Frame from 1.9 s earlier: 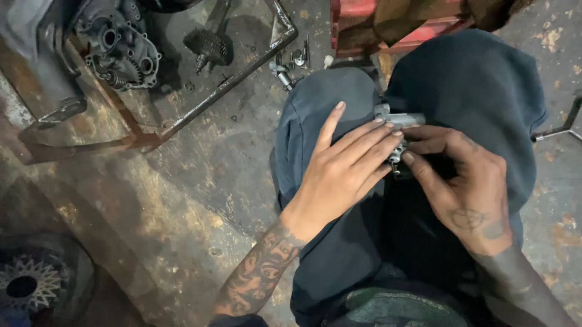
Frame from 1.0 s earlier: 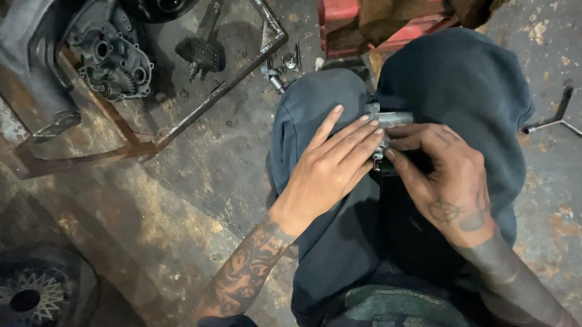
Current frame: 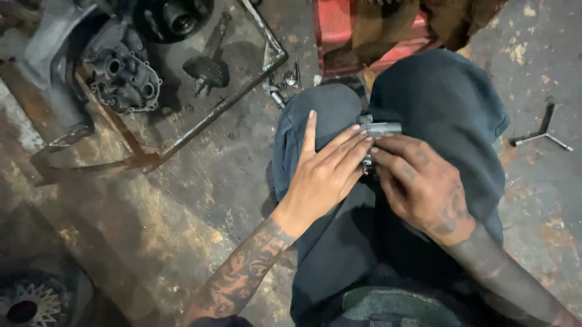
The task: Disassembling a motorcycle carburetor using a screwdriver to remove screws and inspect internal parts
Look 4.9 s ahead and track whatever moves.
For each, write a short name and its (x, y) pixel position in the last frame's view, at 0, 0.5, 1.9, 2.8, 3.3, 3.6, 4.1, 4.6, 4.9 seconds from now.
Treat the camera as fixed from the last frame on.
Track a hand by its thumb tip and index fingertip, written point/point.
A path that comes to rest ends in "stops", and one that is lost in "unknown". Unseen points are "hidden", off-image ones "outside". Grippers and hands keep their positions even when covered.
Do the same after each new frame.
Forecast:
grey metal carburetor: (375, 141) (374, 144) (391, 200) (373, 270) (371, 272) (372, 270) (374, 271) (377, 268) (378, 267)
left hand: (364, 168)/(370, 139) (365, 172)/(370, 144) (375, 228)/(374, 170) (381, 292)/(367, 256) (378, 286)/(367, 256) (380, 286)/(369, 252) (384, 288)/(377, 251) (385, 287)/(383, 256) (389, 287)/(381, 254)
right hand: (379, 166)/(374, 148) (380, 176)/(373, 151) (391, 234)/(403, 175) (391, 309)/(387, 250) (400, 302)/(383, 264) (395, 283)/(386, 265) (396, 283)/(390, 265) (402, 278)/(396, 260) (400, 277)/(394, 260)

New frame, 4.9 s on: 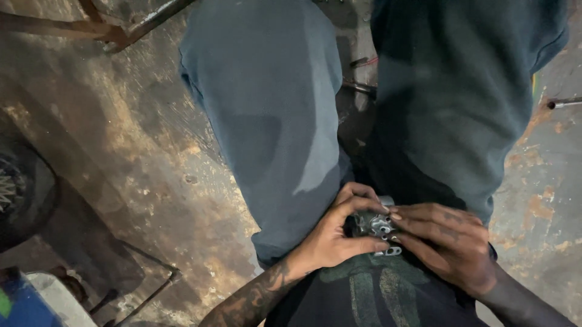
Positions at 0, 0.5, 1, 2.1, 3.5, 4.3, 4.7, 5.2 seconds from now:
left hand: (384, 249)/(383, 213) (382, 249)/(386, 215) (379, 249)/(388, 216) (386, 249)/(390, 213) (384, 252)/(391, 218) (386, 250)/(390, 217) (376, 243)/(379, 210) (375, 243)/(367, 203)

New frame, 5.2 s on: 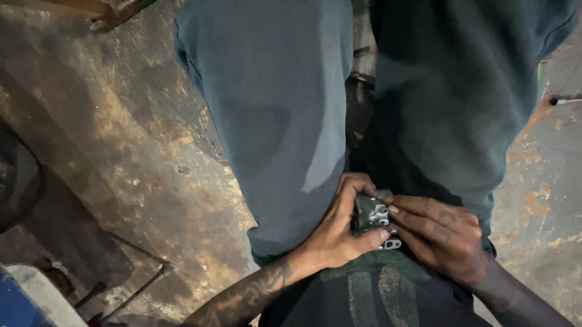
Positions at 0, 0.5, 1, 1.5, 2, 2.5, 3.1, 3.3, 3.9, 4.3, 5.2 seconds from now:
grey metal carburetor: (374, 217) (374, 216) (375, 216) (378, 213) (367, 205) (347, 193) (338, 198) (341, 201) (336, 180) (342, 184) (346, 186)
left hand: (380, 236)/(372, 195) (381, 231)/(376, 197) (385, 230)/(379, 196) (384, 227)/(377, 193) (370, 218)/(362, 186) (345, 202)/(346, 175) (336, 207)/(331, 188) (343, 203)/(337, 189) (335, 182)/(333, 168) (345, 193)/(340, 168) (352, 196)/(346, 169)
right hand: (392, 226)/(394, 214) (394, 227)/(394, 213) (391, 231)/(393, 214) (391, 229)/(394, 205) (410, 204)/(420, 169) (356, 16)/(356, 8) (323, 20)/outside (316, 9)/outside outside (371, 171)/(363, 160) (371, 194)/(358, 179)

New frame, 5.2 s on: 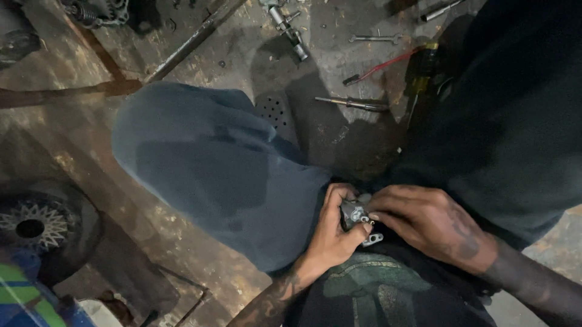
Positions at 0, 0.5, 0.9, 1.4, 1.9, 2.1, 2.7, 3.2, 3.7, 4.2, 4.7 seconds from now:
grey metal carburetor: (358, 216) (359, 219) (357, 217) (358, 218) (359, 221) (360, 223) (359, 223) (358, 225) stops
left hand: (365, 225)/(357, 199) (367, 229)/(355, 201) (370, 227)/(355, 200) (369, 228)/(357, 201) (371, 230)/(366, 203) (372, 235)/(366, 205) (377, 238)/(365, 206) (377, 242)/(363, 208) (373, 241)/(359, 207) (375, 238)/(358, 204) (374, 240)/(362, 213)
right hand: (383, 223)/(369, 209) (381, 224)/(368, 209) (379, 221)/(375, 210) (377, 222)/(374, 207) (379, 221)/(372, 206) (378, 223)/(373, 209) (379, 224)/(378, 211) (372, 230)/(374, 222) (373, 232)/(371, 222) (380, 229)/(378, 218) (382, 234)/(379, 227)

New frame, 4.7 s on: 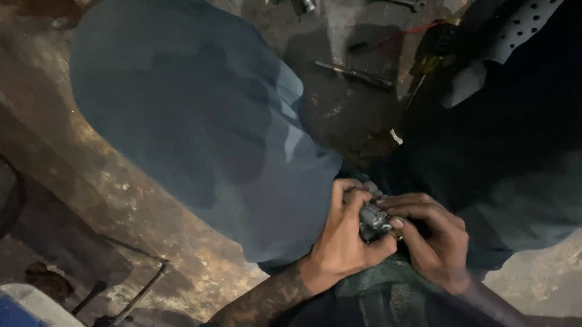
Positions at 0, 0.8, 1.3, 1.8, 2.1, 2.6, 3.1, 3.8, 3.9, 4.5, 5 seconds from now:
grey metal carburetor: (373, 217) (375, 211) (377, 209) (379, 215) (376, 212) (378, 209) (430, 239) (405, 305) (397, 294) (402, 292) (404, 285)
left hand: (398, 232)/(375, 200) (393, 231)/(383, 195) (393, 241)/(395, 213) (396, 243)/(392, 211) (396, 233)/(390, 205) (401, 229)/(378, 202) outside/(500, 319) outside/(407, 261) outside/(398, 252) outside/(399, 244) outside/(398, 236)
right hand: (393, 223)/(392, 215) (403, 212)/(401, 200) (405, 222)/(406, 216) (402, 222)/(401, 215) (376, 248)/(400, 206) (383, 234)/(396, 210) (433, 252)/(480, 225) outside/(458, 305) (432, 319)/(446, 294) (449, 315)/(453, 291) (466, 316)/(464, 289)

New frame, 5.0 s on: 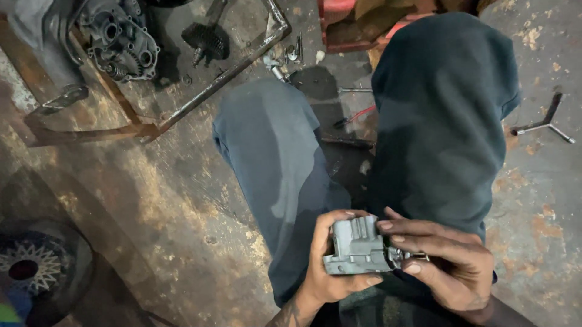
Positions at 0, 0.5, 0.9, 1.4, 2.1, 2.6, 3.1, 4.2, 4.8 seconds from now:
grey metal carburetor: (358, 246) (357, 244) (361, 243) (361, 224) (370, 219) (378, 216) (377, 218) (366, 214) (365, 211)
left hand: (375, 279)/(352, 214) (374, 274)/(351, 211) (378, 271)/(352, 211) (378, 254)/(355, 196) (369, 242)/(357, 196) (373, 230)/(366, 194) (397, 249)/(364, 203) (388, 242)/(348, 196) (393, 244)/(338, 197)
right hand: (407, 268)/(398, 244) (405, 264)/(392, 243) (398, 260)/(385, 239) (394, 240)/(385, 215) (381, 251)/(388, 211) (379, 245)/(387, 213) (380, 246)/(380, 222) (391, 263)/(383, 226) (376, 253)/(393, 227)

